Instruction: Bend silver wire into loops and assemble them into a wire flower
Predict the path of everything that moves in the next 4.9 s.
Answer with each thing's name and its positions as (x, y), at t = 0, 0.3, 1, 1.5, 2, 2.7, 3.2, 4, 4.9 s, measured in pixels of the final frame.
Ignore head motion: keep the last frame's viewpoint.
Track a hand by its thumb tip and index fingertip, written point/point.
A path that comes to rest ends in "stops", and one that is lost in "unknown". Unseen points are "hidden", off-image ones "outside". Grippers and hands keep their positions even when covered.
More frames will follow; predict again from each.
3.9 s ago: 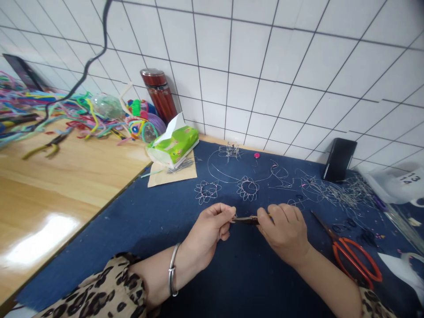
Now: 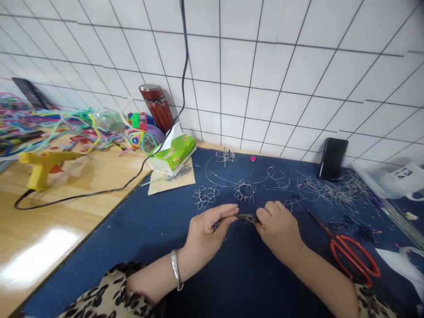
small piece of silver wire: (237, 215) (237, 216) (239, 215) (242, 219) (235, 216) (234, 215) (233, 212) (216, 196) (210, 183)
left hand: (233, 218)/(236, 207) (233, 219)/(238, 210) (236, 218)/(240, 212) (236, 221)/(245, 217) (235, 212)/(238, 215) (234, 210)/(235, 212) (232, 209)/(234, 211) (215, 199)/(216, 199) (208, 183)/(210, 186)
right hand: (258, 215)/(263, 222) (259, 216)/(262, 223) (257, 216)/(263, 221) (259, 217)/(263, 224) (255, 216)/(259, 216) (253, 216)/(259, 218) (252, 216)/(259, 218) (251, 225)/(255, 222) (252, 224)/(255, 221)

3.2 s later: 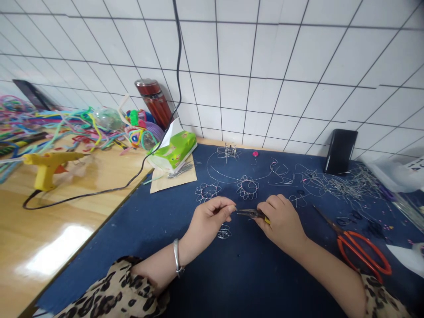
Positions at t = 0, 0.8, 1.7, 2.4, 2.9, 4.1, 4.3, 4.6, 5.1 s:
small piece of silver wire: (235, 209) (217, 194) (211, 180) (207, 177) (207, 178) (217, 187) stops
left hand: (234, 207)/(236, 209) (216, 196)/(218, 196) (209, 181)/(211, 183) (203, 177)/(206, 178) (204, 178)/(206, 179) (216, 186)/(218, 188) stops
right hand: (256, 213)/(262, 215) (254, 222)/(258, 218) (255, 221)/(259, 218) (256, 222)/(259, 219) (256, 221)/(259, 218) (253, 219)/(257, 216) (254, 217)/(257, 214) stops

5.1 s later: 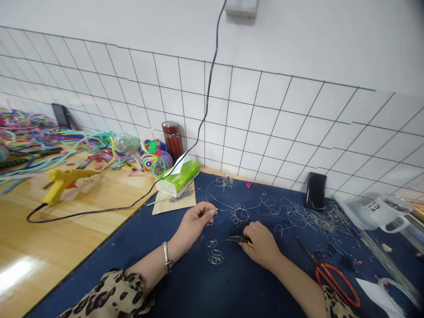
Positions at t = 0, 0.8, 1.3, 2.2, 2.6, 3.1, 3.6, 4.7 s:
small piece of silver wire: (215, 211) (218, 213) (219, 218) (218, 221) hidden hidden hidden hidden
left hand: (215, 210)/(216, 212) (217, 213)/(217, 216) (219, 218)/(220, 219) (219, 220)/(222, 221) (217, 220)/(223, 220) (219, 225)/(226, 224) (219, 224)/(225, 223) (221, 229)/(227, 228)

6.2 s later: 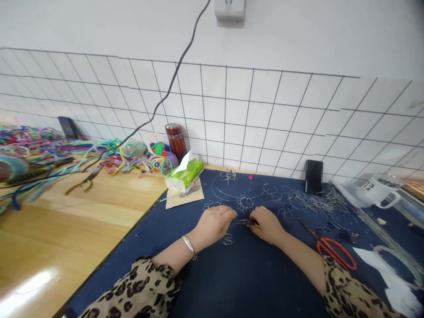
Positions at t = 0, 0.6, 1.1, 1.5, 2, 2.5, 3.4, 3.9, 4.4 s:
yellow-handled needle-nose pliers: (250, 222) (249, 222) (249, 222) (250, 222) (249, 223) (251, 223) (250, 223) (255, 220) (266, 213)
small piece of silver wire: hidden hidden hidden hidden hidden hidden hidden (230, 214) (246, 212)
left hand: (231, 218)/(237, 217) (226, 213)/(232, 209) (224, 207)/(227, 203) (223, 207)/(227, 205) (212, 207)/(213, 211) (202, 225)/(204, 227) (214, 223)/(216, 226) (230, 212)/(230, 213) (247, 213)/(245, 213)
right hand: (250, 225)/(253, 222) (250, 225)/(253, 222) (249, 225)/(252, 221) (249, 225)/(252, 221) (250, 225)/(253, 222) (250, 226)/(253, 223) (250, 226)/(253, 223) (253, 223)/(254, 220) (265, 214)/(265, 213)

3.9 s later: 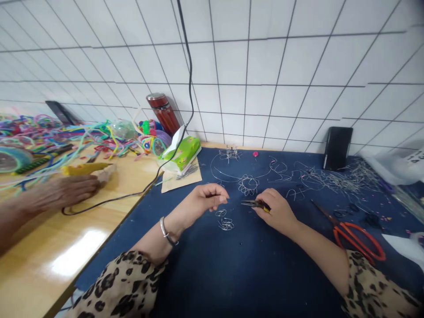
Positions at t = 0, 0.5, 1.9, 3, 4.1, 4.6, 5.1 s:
yellow-handled needle-nose pliers: (259, 204) (272, 196) (296, 222) (291, 228) (294, 222) (292, 224) (288, 229)
small piece of silver wire: (227, 200) (247, 198) (280, 216) (276, 222) (278, 217) (277, 219) (280, 224)
left hand: (226, 198)/(226, 198) (248, 198)/(245, 198) (277, 216)/(281, 212) (274, 224)/(280, 219) (278, 212)/(278, 217) (278, 214)/(277, 219) (276, 222)/(282, 227)
right hand: (257, 207)/(257, 204) (271, 198)/(272, 196) (298, 222)/(296, 216) (293, 227)/(293, 221) (300, 219)/(300, 214) (299, 221)/(300, 219) (288, 231)/(299, 231)

